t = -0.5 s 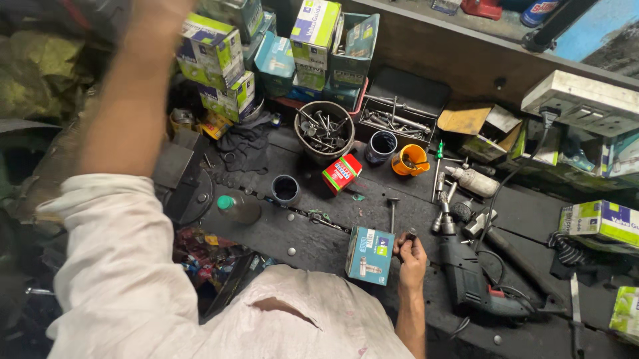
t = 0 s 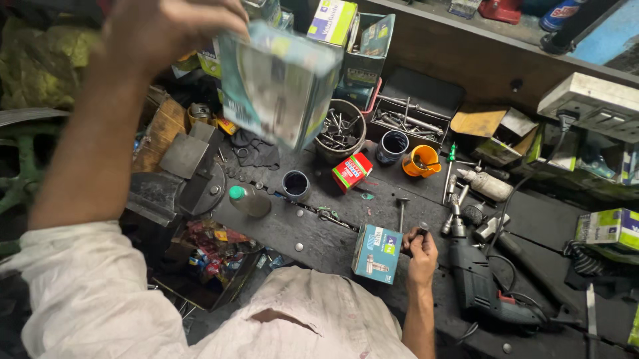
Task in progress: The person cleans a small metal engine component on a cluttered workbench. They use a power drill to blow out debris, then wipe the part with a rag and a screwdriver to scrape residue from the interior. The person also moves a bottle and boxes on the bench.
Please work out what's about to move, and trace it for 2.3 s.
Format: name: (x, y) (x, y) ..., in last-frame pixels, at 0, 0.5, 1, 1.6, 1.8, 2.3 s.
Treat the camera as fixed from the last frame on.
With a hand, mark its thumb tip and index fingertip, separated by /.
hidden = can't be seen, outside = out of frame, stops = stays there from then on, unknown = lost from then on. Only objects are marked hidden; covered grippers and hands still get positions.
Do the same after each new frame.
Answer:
open teal cardboard parts box: (278, 85) (265, 152) (257, 164) stops
closed light blue parts box: (292, 61) (292, 61) (292, 61) (295, 73) (294, 76) (281, 79)
small metal engine component: (421, 231) (420, 234) (413, 237) (381, 229) stops
left hand: (222, 42)/(237, 46) (248, 155)/(252, 150) (289, 58)/(278, 50) (290, 85)/(304, 52) (283, 96)/(297, 50) (280, 103)/(291, 57)
right hand: (418, 233)/(410, 237) (417, 237)/(409, 241) (410, 236)/(401, 240) (388, 234)/(388, 234) stops

